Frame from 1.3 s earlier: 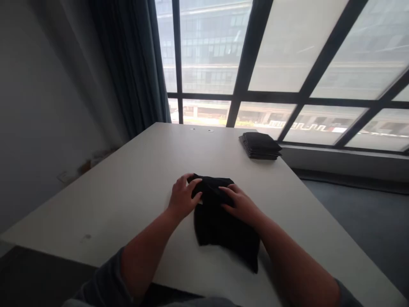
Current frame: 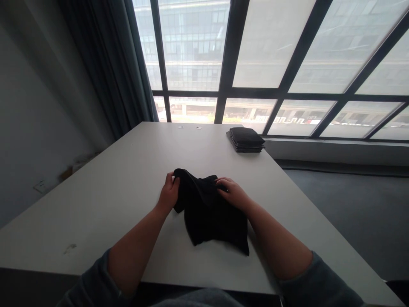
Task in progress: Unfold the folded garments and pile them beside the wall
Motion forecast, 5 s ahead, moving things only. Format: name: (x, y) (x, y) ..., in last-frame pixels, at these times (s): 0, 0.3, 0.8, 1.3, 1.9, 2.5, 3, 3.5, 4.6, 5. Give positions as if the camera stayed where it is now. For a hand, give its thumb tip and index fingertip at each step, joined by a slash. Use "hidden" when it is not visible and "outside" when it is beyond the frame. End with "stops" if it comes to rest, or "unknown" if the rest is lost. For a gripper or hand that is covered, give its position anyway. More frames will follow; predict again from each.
black garment: (212, 209) (211, 206) (197, 205) (185, 196) (174, 182) (171, 188) (174, 172) (146, 160) (119, 157) (119, 157)
right hand: (218, 190)/(215, 186) (224, 179)/(225, 181) (219, 184)/(218, 177) (209, 217)/(199, 204) (231, 185)/(225, 183) (213, 206)/(207, 197) (219, 189)/(217, 180) (213, 198)/(207, 191) (231, 157)/(233, 151) (237, 149)/(239, 146)

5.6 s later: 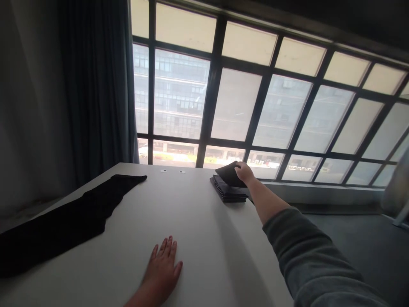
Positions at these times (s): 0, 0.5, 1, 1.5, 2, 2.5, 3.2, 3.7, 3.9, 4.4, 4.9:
black garment: (231, 175) (193, 238) (185, 275) outside outside outside outside outside outside outside outside
left hand: (177, 262)/(175, 243) (184, 276)/(174, 245) (167, 265)/(156, 230) (157, 250)/(155, 246) (169, 280)/(175, 251) (169, 276)/(158, 294) outside outside/(188, 306) outside (163, 277)/(158, 283) (172, 287)/(168, 276)
right hand: (236, 168)/(235, 164) (224, 211)/(215, 201) (205, 279)/(195, 264) (215, 250)/(206, 252) outside/(186, 284) (226, 252)/(230, 257) (206, 266)/(204, 242) (209, 286)/(209, 271) (215, 296)/(211, 277) (218, 269)/(223, 267) (211, 268)/(209, 254)

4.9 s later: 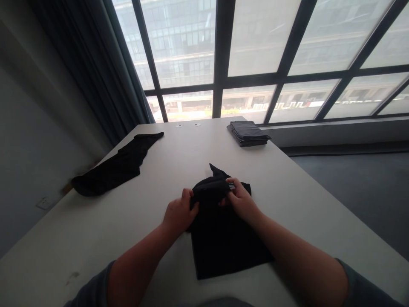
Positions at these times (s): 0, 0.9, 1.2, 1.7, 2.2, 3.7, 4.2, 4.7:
black garment: (222, 226) (227, 226) (227, 246) (147, 75) hidden (129, 158) stops
blue-gray garment with white trim: (248, 130) (248, 130) (248, 130) (248, 130) (248, 130) (247, 118) (228, 184) (224, 177)
left hand: (194, 202)/(191, 196) (203, 216)/(216, 192) (214, 242)/(243, 233) (117, 23)/outside unknown
right hand: (223, 190)/(223, 183) (224, 217)/(213, 218) (258, 183)/(241, 194) (245, 181)/(236, 182) (232, 189)/(228, 190) (256, 104)/(251, 98) (248, 171)/(247, 162) (231, 186)/(225, 180)

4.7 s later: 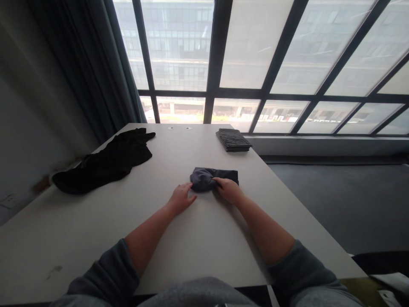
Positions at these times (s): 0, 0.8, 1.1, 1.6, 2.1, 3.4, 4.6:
blue-gray garment with white trim: (211, 178) (197, 231) (196, 230) (194, 227) (193, 226) (192, 232) (193, 231)
left hand: (195, 196)/(195, 182) (188, 197)/(192, 195) (192, 200)/(193, 196) (177, 181)/(173, 187) (184, 184)/(184, 185) (196, 202)/(198, 188) (188, 192)/(190, 192)
right hand: (216, 186)/(212, 180) (208, 213)/(211, 207) (215, 198)/(215, 198) (219, 186)/(222, 188) (212, 190)/(217, 196) (205, 202)/(205, 203) (201, 212)/(200, 212)

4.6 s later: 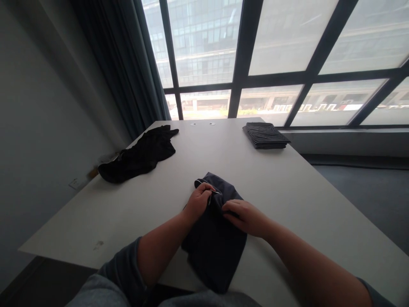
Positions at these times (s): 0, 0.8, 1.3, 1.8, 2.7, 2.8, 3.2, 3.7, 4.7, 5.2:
blue-gray garment with white trim: (215, 232) (219, 233) (211, 211) (156, 108) (147, 150) stops
black and white striped garment: (267, 135) (267, 135) (267, 135) (267, 135) (267, 135) (267, 135) (266, 132) (262, 139) (230, 197) (220, 195)
left hand: (210, 191)/(213, 191) (216, 206)/(223, 202) (206, 135)/(215, 134) (125, 100)/(123, 102) (157, 173)/(151, 167) (159, 174)/(152, 166) (166, 175)/(161, 169) (207, 186)/(205, 175) (210, 213)/(216, 187) (201, 184)/(202, 187)
right hand: (225, 214)/(223, 213) (251, 208)/(249, 210) (247, 202)/(239, 202) (240, 196)/(235, 199) (248, 160)/(248, 155) (252, 155)/(253, 149) (256, 149)/(257, 144) (263, 148)/(265, 137) (222, 191)/(216, 189) (245, 188)/(237, 184)

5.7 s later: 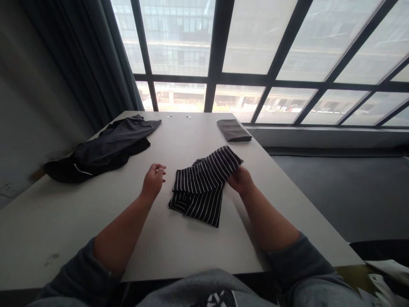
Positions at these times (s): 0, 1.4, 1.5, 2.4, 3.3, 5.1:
black and white striped garment: (203, 185) (183, 184) (182, 184) (187, 187) (180, 188) (118, 135)
left hand: (164, 166)/(164, 169) (196, 199)/(200, 197) (197, 202)/(201, 200) (184, 194)/(174, 198) (176, 183)/(176, 177) (85, 162)/(85, 161)
right hand: (229, 161)/(222, 154) (201, 189)/(194, 184) (202, 188)/(196, 188) (219, 179)/(215, 184) (209, 186)/(210, 183) (214, 181)/(208, 182)

